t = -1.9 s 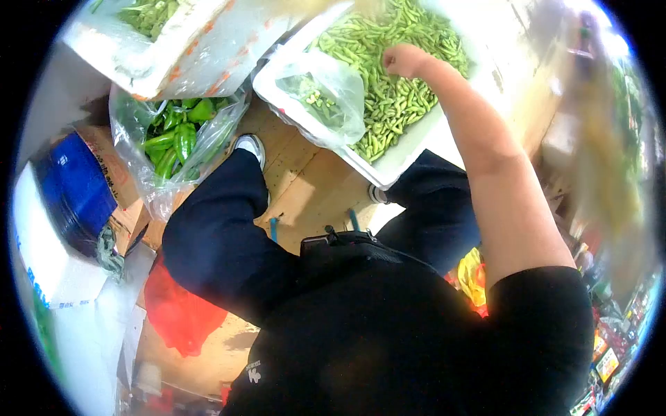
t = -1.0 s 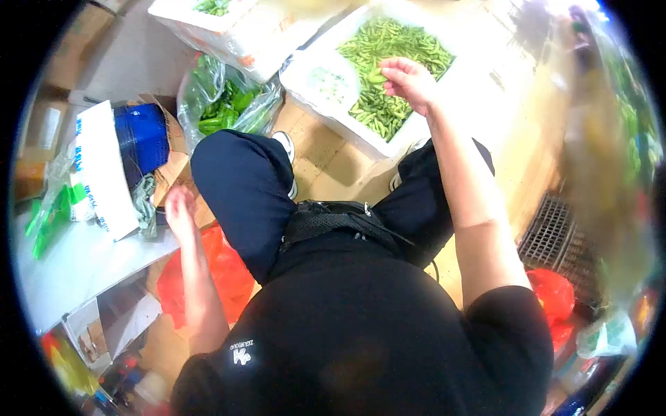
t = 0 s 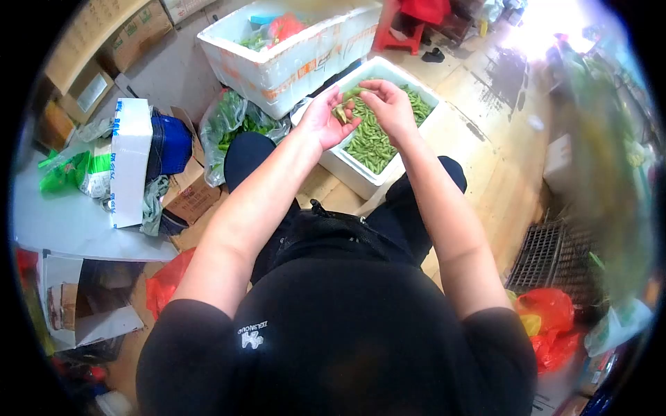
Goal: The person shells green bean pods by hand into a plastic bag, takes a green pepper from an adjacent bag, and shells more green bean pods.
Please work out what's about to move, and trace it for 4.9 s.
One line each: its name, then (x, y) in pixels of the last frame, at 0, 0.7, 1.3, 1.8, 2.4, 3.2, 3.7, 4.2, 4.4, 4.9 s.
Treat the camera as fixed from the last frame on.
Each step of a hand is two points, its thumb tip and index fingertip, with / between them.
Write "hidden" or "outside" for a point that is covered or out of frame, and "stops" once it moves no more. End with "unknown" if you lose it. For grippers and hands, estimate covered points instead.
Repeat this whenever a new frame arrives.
handful of green bean pods: (341, 113) (341, 124) hidden hidden (325, 115) (349, 90) (348, 96) (346, 97) stops
green bean pod: (355, 92) (358, 104) (349, 125) (348, 129) (350, 98) (371, 74) (366, 82) (365, 87) (361, 86) (360, 80)
left hand: (337, 89)/(351, 93) (355, 108)/(357, 105) (345, 126)/(346, 131) (345, 126)/(347, 134) (344, 96)/(350, 104) (360, 78)/(367, 80) (366, 84)/(364, 86) (362, 85)/(362, 88) (360, 82)/(359, 84) (359, 81)/(360, 82)
right hand: (363, 94)/(360, 85) (365, 109)/(365, 101) (355, 128)/(360, 129) (357, 128)/(356, 130) (371, 78)/(360, 84) (379, 70)/(375, 69) (371, 83)/(368, 80) (369, 86)/(365, 84) (365, 85)/(362, 82) (366, 82)/(361, 79)

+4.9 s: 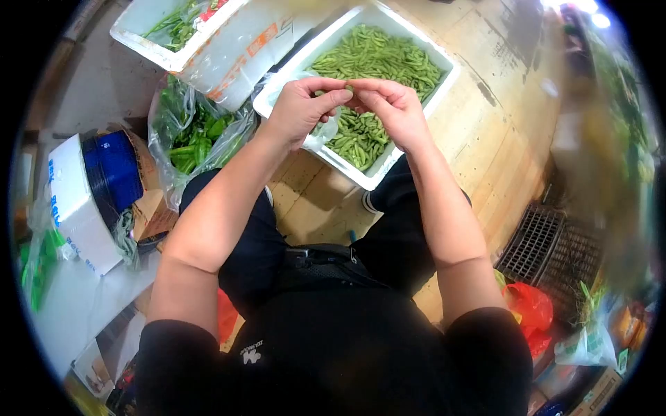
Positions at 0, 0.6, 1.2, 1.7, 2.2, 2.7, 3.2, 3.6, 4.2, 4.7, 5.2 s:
handful of green bean pods: (317, 125) hidden hidden hidden hidden hidden hidden hidden (197, 41) (217, 96) (258, 115)
green bean pod: (349, 88) (349, 99) (350, 101) (355, 95) (336, 112) (332, 143) (336, 155) (317, 180) (197, 23) hidden hidden
left hand: (348, 95)/(349, 88) (346, 109)/(346, 98) (348, 108)/(348, 101) (349, 101)/(352, 98) (334, 118)/(332, 117) (326, 148)/(323, 141) (332, 160)/(332, 155) (321, 168)/(322, 174) (190, 21)/(200, 19) (216, 70)/(226, 54) (274, 77)/(280, 61)
right hand: (360, 94)/(352, 85) (357, 105)/(353, 98) (356, 105)/(359, 103) (365, 94)/(365, 92) (345, 113)/(339, 106) (339, 147)/(332, 138) (345, 157)/(335, 146) (355, 137)/(354, 127) (330, 155)/(331, 150) (310, 116)/(307, 106) (289, 88)/(288, 79)

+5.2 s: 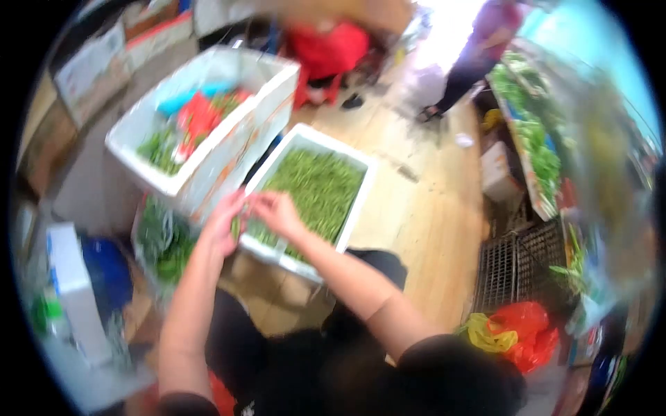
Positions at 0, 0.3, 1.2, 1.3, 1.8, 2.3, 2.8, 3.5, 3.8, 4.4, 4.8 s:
handful of green bean pods: (235, 226) (248, 239) (240, 246) (239, 248) (247, 238) hidden hidden hidden hidden hidden hidden
green bean pod: hidden (257, 212) (275, 197) (285, 194) (263, 209) (272, 207) (278, 208) stops
left hand: (243, 200)/(244, 189) (251, 209)/(252, 207) (250, 220)/(257, 213) (250, 219)/(258, 213) (257, 212)/(256, 207) (276, 213)/(276, 206) (280, 215)/(278, 207) (279, 220)/(279, 217) stops
right hand: (252, 206)/(250, 201) (263, 215)/(263, 212) (275, 197)/(276, 195) (283, 192)/(284, 192) (271, 211)/(267, 208) (278, 206)/(274, 204) (283, 209)/(281, 205) (283, 213)/(282, 213) (284, 215)/(283, 215) (282, 212)/(284, 213) (284, 210)/(284, 210)

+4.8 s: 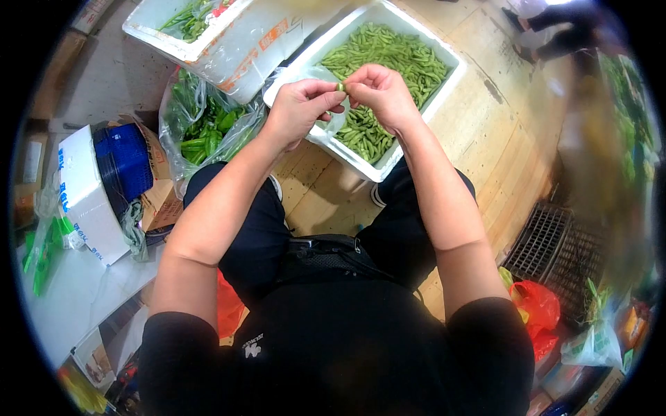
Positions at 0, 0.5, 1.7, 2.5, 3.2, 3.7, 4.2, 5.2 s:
green bean pod: (341, 87) (340, 84) (321, 76) (323, 76) (325, 76) (335, 91) (327, 84) (312, 72)
left hand: (341, 95)/(342, 92) (339, 90)/(341, 85) (313, 71)/(322, 72) (272, 49)/(279, 46) (320, 77)/(325, 79) (332, 96)/(335, 95) (339, 100)/(338, 109) (307, 82)/(305, 76)
right hand: (348, 87)/(348, 85) (348, 84)/(349, 81) (314, 17)/(308, 11) (230, 27)/(233, 21) (331, 79)/(326, 66) (340, 94)/(337, 87) (355, 77)/(350, 81) (323, 78)/(319, 74)

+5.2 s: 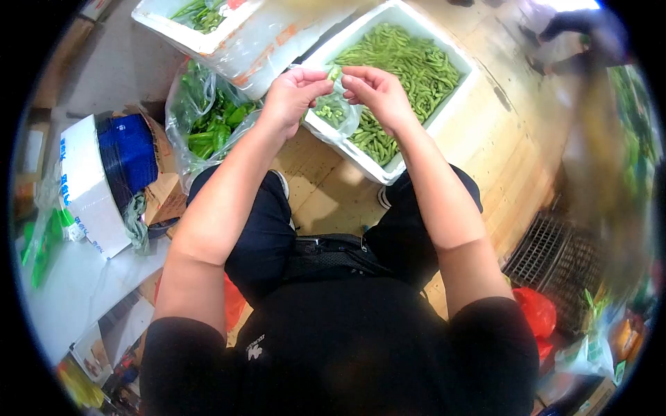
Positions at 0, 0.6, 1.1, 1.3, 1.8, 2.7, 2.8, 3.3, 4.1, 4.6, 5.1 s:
handful of green bean pods: hidden (328, 120) (327, 121) (325, 120) (324, 121) (323, 114) (322, 113) (322, 110) (325, 92) hidden hidden
green bean pod: (334, 74) (362, 90) (364, 86) (357, 84) (357, 85) (368, 80) (374, 81) (398, 81) hidden hidden hidden
green bean pod: hidden hidden hidden hidden hidden hidden hidden hidden (335, 92) (360, 83) (364, 86)
left hand: (329, 84)/(327, 77) (355, 88)/(356, 85) (351, 88)/(354, 89) (345, 84)/(349, 85) (347, 90)/(351, 85) (353, 92)/(354, 90) (350, 90)/(353, 87) (341, 84)/(332, 77) (328, 71)/(330, 60) (358, 85)/(359, 79) (365, 97)/(363, 87)
right hand: (347, 80)/(341, 76) (369, 86)/(364, 87) (367, 78)/(365, 84) (357, 90)/(360, 85) (357, 89)/(356, 90) (362, 86)/(365, 84) (368, 81)/(368, 78) (406, 74)/(399, 72) (338, 104)/(341, 104) (365, 89)/(362, 88) (373, 89)/(369, 82)

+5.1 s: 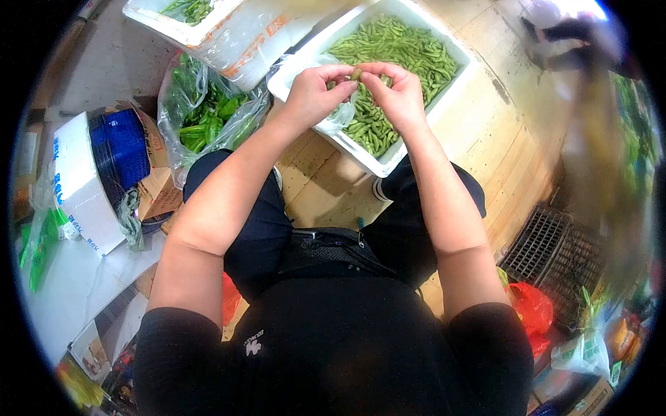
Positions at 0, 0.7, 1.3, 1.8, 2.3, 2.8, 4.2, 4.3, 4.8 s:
green bean pod: (355, 75) (356, 75) (351, 94) (347, 93) (345, 129) (322, 110) (291, 128) (294, 122) (308, 89)
left hand: (356, 86)/(355, 76) (353, 88)/(352, 78) (348, 96)/(346, 99) (347, 91)/(347, 100) (344, 126)/(344, 136) (309, 110)/(322, 124) (284, 126)/(296, 120) (287, 121)/(299, 117) (307, 100)/(312, 92)
right hand: (364, 77)/(360, 71) (370, 77)/(365, 67) (361, 100)/(357, 92) (356, 97)/(355, 93) (355, 129)/(353, 126) (338, 88)/(325, 94) (295, 120)/(293, 117) (296, 114)/(299, 111) (314, 91)/(313, 89)

